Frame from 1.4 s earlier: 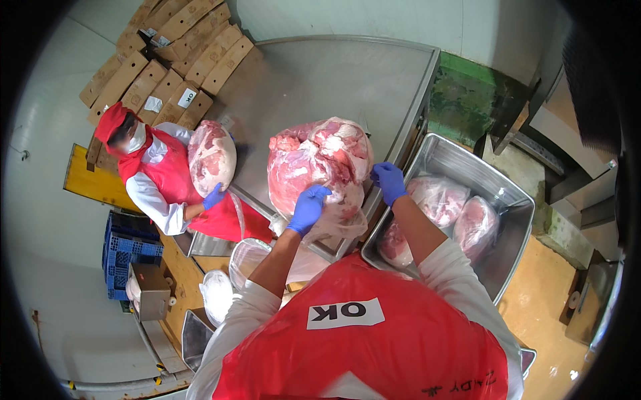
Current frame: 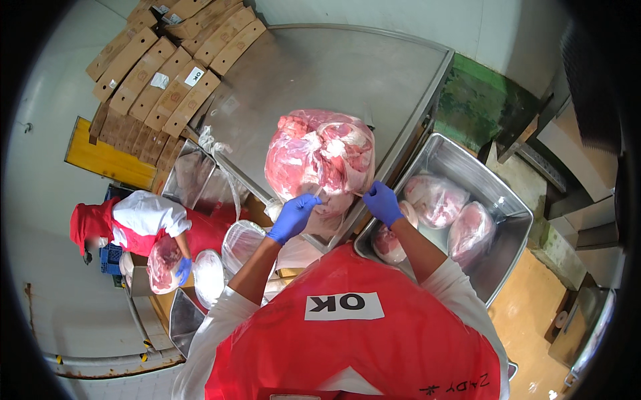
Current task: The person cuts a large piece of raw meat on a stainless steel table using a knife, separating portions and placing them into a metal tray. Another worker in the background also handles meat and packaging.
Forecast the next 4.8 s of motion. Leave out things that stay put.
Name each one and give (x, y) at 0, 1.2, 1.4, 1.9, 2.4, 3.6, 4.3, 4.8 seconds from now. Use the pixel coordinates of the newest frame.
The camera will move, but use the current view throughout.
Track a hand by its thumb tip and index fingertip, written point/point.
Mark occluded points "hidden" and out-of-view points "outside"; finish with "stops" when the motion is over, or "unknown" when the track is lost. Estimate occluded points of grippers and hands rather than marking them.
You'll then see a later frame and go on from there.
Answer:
large raw meat piece in clear plastic: (320, 158) (317, 159) (315, 157) (313, 161) (310, 163) (310, 166) (304, 168) (300, 168)
black-handled knife: hidden hidden hidden (356, 129) (356, 129) (372, 136) (356, 175) (309, 183)
left hand: (316, 201)/(320, 203) (328, 176)/(306, 159) (322, 178)/(300, 164) (314, 183)/(301, 174) (305, 187)/(293, 178) (288, 188)/(278, 177) (293, 186)/(284, 170) (298, 185)/(293, 175)
right hand: (365, 193)/(371, 193) (339, 207)/(339, 205) (339, 198)/(340, 190) (321, 172)/(323, 156) (317, 174)/(321, 162) (367, 139)/(380, 131) (385, 207)/(388, 188) (328, 204)/(326, 184)

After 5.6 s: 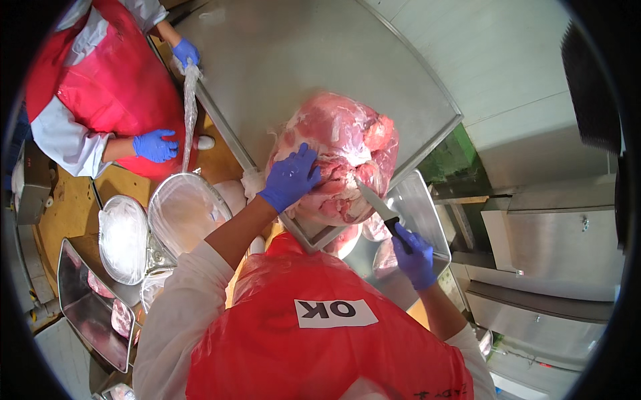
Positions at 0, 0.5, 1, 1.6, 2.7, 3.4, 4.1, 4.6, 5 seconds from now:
black-handled knife: (384, 212) (414, 222) (386, 215) (382, 218) (383, 222) (405, 233) (413, 216) (389, 198) (413, 222)
left hand: (317, 170)/(311, 154) (323, 166)/(314, 156) (330, 172)/(318, 159) (352, 104)/(341, 94) (332, 99)/(320, 90) (338, 117)/(315, 96) (333, 106)/(337, 92) (314, 100)/(311, 91) (307, 112)/(304, 105)
right hand: (394, 240)/(397, 225) (420, 245)/(423, 227) (407, 239)/(409, 221) (393, 255)/(399, 233) (378, 246)/(386, 231) (410, 263)/(413, 244) (410, 251)/(414, 228) (386, 235)/(390, 215) (408, 256)/(415, 237)

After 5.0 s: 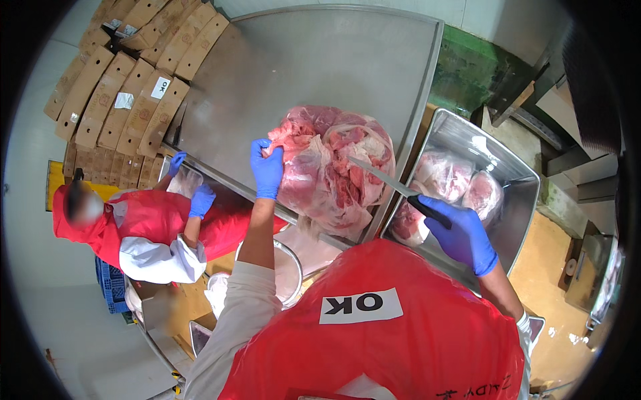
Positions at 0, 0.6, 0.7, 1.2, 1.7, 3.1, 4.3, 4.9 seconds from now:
black-handled knife: (400, 188) (378, 202) (379, 200) (374, 169) (384, 198) (368, 172) (494, 198) (405, 191)
left hand: (278, 148)/(271, 146) (312, 149)/(301, 137) (307, 153)/(299, 142) (309, 172)/(299, 160) (304, 170)/(294, 161) (308, 163)/(293, 166) (305, 172)/(297, 182) (301, 176)/(294, 179)
right hand: (427, 224)/(421, 199) (402, 235)/(397, 213) (402, 228)/(397, 212) (396, 185)/(390, 174) (392, 229)/(392, 206) (383, 204)/(383, 185) (496, 199)/(479, 190) (428, 221)/(425, 200)

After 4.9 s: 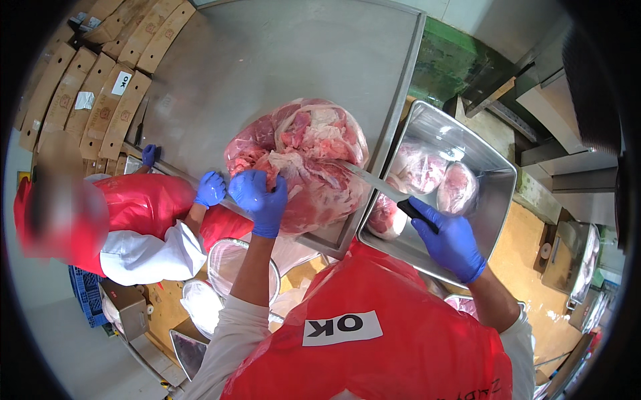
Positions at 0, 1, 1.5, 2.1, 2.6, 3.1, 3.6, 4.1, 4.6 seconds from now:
large raw meat piece in clear plastic: (299, 165) (299, 163) (292, 159) (296, 161) (307, 161) (312, 174) (291, 168) (293, 168) (288, 164)
black-handled knife: (392, 193) (385, 192) (368, 160) (359, 197) (400, 211) (563, 343) (477, 235) (365, 192) (337, 158)
left hand: (274, 178)/(267, 183) (273, 182)/(262, 191) (281, 186)/(272, 191) (280, 184)/(272, 193) (275, 166)/(261, 180) (274, 155)/(260, 142) (287, 161)/(273, 160) (287, 186)/(277, 196) (291, 196)/(281, 202)
right hand: (416, 225)/(413, 203) (422, 217)/(411, 199) (399, 159)/(394, 161) (374, 226)/(375, 201) (406, 236)/(410, 211) (558, 342)/(553, 335) (471, 257)/(475, 237) (402, 224)/(386, 197) (371, 165)/(364, 161)

